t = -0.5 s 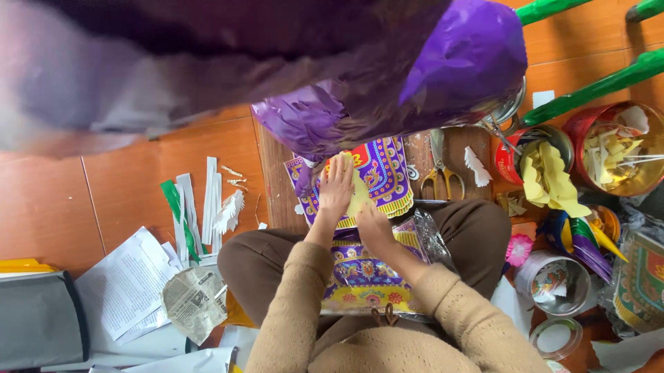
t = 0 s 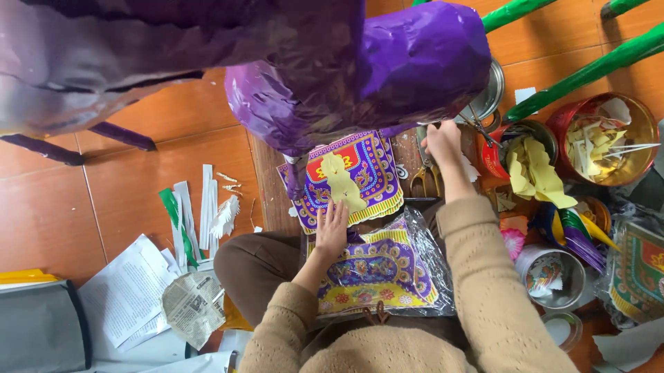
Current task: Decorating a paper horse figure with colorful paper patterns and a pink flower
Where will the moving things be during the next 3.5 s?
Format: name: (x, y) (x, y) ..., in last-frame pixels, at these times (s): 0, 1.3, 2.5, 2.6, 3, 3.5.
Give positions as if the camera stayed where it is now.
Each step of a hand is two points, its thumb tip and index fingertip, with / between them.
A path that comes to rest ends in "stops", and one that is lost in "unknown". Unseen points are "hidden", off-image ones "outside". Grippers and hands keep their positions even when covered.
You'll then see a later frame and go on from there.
purple patterned paper sheet with yellow cutout: (344, 180) (344, 180) (336, 183) (335, 185) (339, 212) (401, 247)
left hand: (339, 228)/(347, 208) (341, 238)/(353, 215) (345, 232)/(347, 214) (344, 233)/(346, 216) (345, 248)/(344, 220) (371, 207)/(371, 210)
right hand: (427, 126)/(425, 123) (357, 190)/(366, 199) (366, 158)/(359, 144) (362, 168)/(356, 146) (351, 179)/(351, 173) (439, 208)/(432, 200)

